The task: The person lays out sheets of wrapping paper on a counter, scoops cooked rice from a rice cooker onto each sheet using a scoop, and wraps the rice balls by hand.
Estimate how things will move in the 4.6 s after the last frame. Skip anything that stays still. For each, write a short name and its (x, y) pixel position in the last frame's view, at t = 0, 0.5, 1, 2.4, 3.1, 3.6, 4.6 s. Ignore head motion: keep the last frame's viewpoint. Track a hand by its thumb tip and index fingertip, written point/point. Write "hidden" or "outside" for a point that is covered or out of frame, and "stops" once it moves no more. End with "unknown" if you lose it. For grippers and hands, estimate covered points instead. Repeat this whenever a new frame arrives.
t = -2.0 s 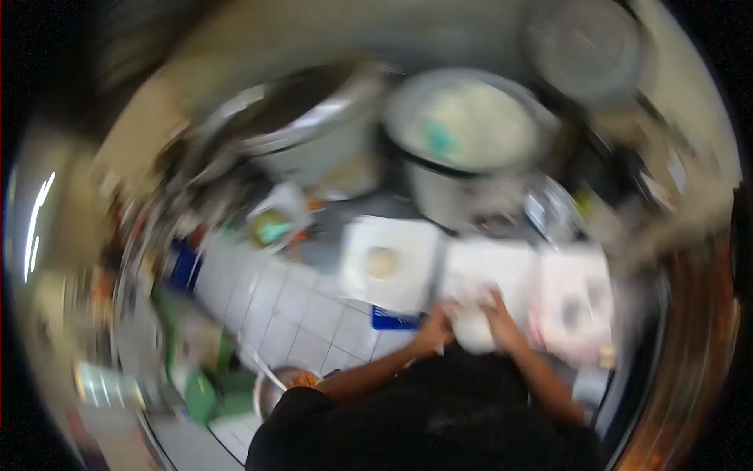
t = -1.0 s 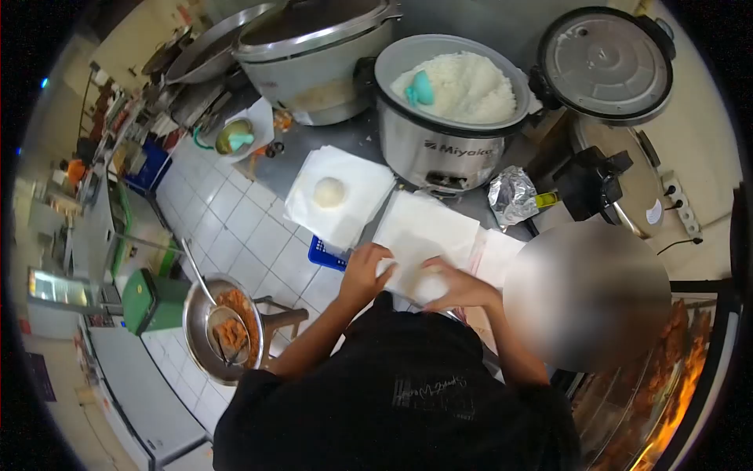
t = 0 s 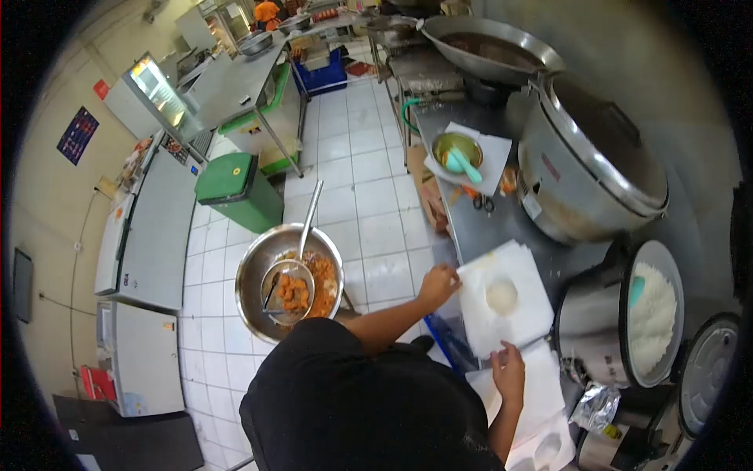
rice ball in white wrapping paper: (501, 296) (492, 285) (502, 296) (498, 302) (506, 296) (507, 299) (475, 351)
left hand: (458, 284)/(454, 281) (470, 292)/(470, 284) (456, 293)/(476, 280) (496, 281)/(495, 277) (499, 281)/(508, 274) (489, 283)/(497, 282) (453, 343)/(480, 322)
right hand: (495, 354)/(503, 344) (494, 272)/(486, 262) (502, 263)/(506, 256) (496, 322)/(512, 317) (520, 306)/(527, 304) (511, 317)/(513, 316) (482, 335)/(482, 325)

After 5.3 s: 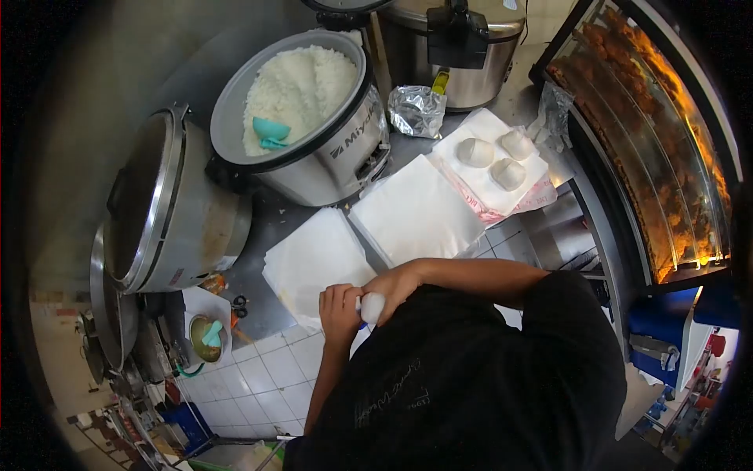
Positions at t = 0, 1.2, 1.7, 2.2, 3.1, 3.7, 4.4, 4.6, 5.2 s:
teal rice scoop: (271, 132) (265, 132) (253, 90) (261, 136) (271, 127) (266, 131) (396, 188) (409, 227) (410, 114)
rice ball in white wrapping paper: (372, 307) hidden hidden hidden (504, 144) stops
rice ball in white wrapping paper: hidden hidden hidden hidden hidden hidden (390, 184) (396, 197) (410, 223)
left hand: (363, 299)/(357, 293) (347, 361)/(337, 353) (313, 280)/(302, 260) (314, 196)/(294, 183) (307, 196)/(304, 184) (307, 182)/(312, 178) (401, 276)/(405, 262) stops
right hand: (383, 323)/(373, 312) (281, 150)/(296, 137) (267, 74)/(263, 69) (266, 121)/(271, 111) (280, 114)/(288, 106) (273, 122)/(279, 112) (431, 195)/(417, 192) (435, 240)/(419, 217) (428, 148)/(437, 127)

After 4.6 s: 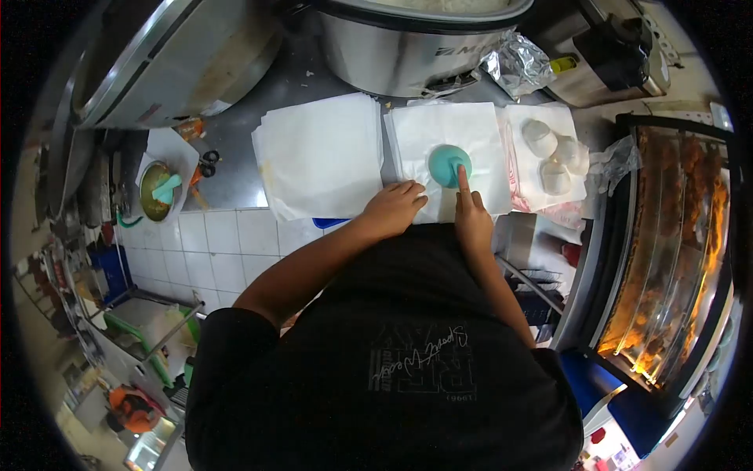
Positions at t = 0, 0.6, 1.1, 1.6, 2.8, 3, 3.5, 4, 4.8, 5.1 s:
teal rice scoop: (449, 167) (555, 82) outside outside outside outside (302, 175) (301, 150) hidden hidden
rice ball in white wrapping paper: (468, 136) (448, 162) stops
white rice ball: hidden hidden hidden hidden outside outside (311, 99) (308, 162) stops
left hand: (409, 211)/(425, 199) (409, 212)/(423, 198) (414, 72)/(409, 49) (403, 61)/(404, 65) (359, 176)/(361, 157) (325, 228)/(320, 214) (325, 225)/(319, 204) (330, 227)/(321, 204) (416, 232)/(414, 229) (418, 227)/(417, 226)
right hand: (466, 196)/(470, 167) (550, 127)/(576, 119) outside outside outside outside/(404, 16) (335, 171)/(309, 157) (351, 154)/(327, 144) (452, 227)/(441, 209) (441, 226)/(429, 210)

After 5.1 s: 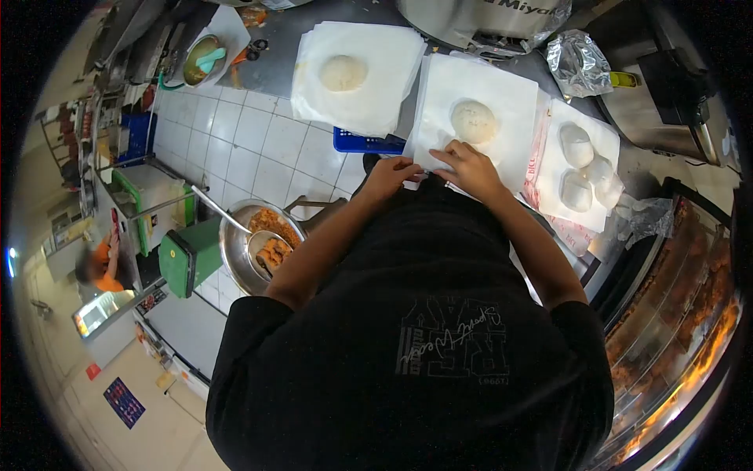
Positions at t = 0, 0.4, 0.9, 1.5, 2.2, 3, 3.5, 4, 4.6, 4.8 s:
left hand: (416, 167)/(418, 168) (422, 161)/(425, 165) (425, 157)/(427, 159) (431, 154)/(429, 160) (433, 156)/(430, 160) (434, 156)/(433, 159) (433, 151)/(433, 152) (433, 151)/(437, 152) (429, 164)/(432, 164) (427, 157)/(428, 164)
right hand: (439, 175)/(433, 153) (440, 168)/(434, 155) (443, 158)/(441, 155) (450, 151)/(446, 157) (448, 157)/(441, 162) (451, 158)/(441, 159) (445, 161)/(438, 147) (445, 163)/(439, 146) (444, 167)/(439, 158) (439, 162)/(439, 155)

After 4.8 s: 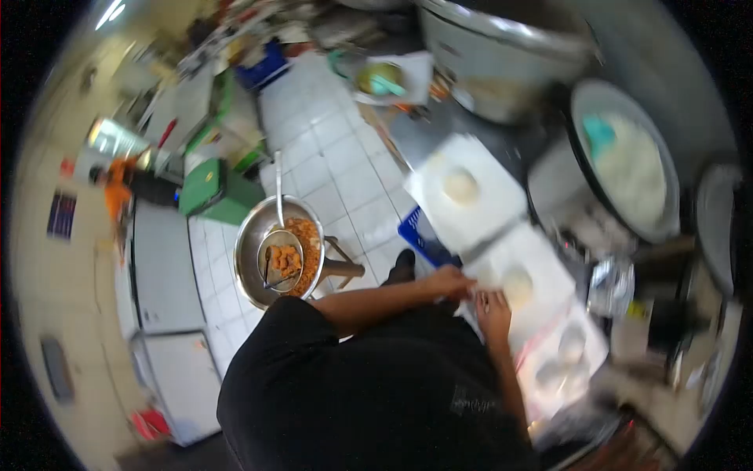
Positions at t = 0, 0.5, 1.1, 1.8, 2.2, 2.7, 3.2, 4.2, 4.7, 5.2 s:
left hand: (473, 287)/(468, 292) (473, 289)/(466, 293) (470, 289)/(472, 286) (475, 293)/(480, 290) (482, 271)/(483, 271) (488, 269)/(485, 265) (503, 300)/(489, 307) stops
right hand: (479, 297)/(482, 292) (473, 294)/(478, 295) (481, 295)/(487, 295) (478, 296)/(493, 302) (504, 310)/(506, 307) (511, 316)/(513, 314) (499, 313)/(509, 320) (507, 318)/(504, 318) (507, 309)/(503, 310) (508, 309)/(502, 313)

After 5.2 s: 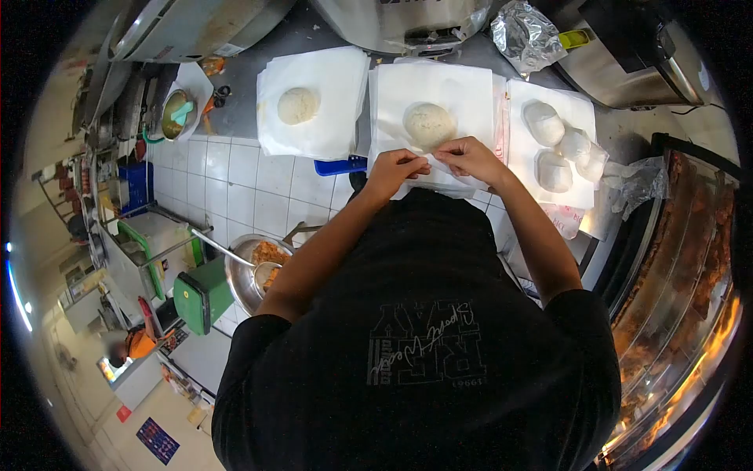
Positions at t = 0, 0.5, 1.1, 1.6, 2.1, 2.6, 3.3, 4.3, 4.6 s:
left hand: (423, 159)/(425, 164) (422, 165)/(419, 171) (384, 158)/(375, 157) (393, 147)/(392, 142) (392, 158)/(392, 142) (398, 165)/(403, 142) (402, 119)/(396, 119) (400, 142)/(406, 128) (403, 124)/(404, 107)
right hand: (438, 156)/(438, 164) (440, 153)/(441, 159) (446, 153)/(447, 149) (422, 112)/(407, 104) (389, 101)/(391, 93) (425, 125)/(424, 121) (459, 132)/(461, 127) (457, 143)/(455, 127) (454, 126)/(457, 116)

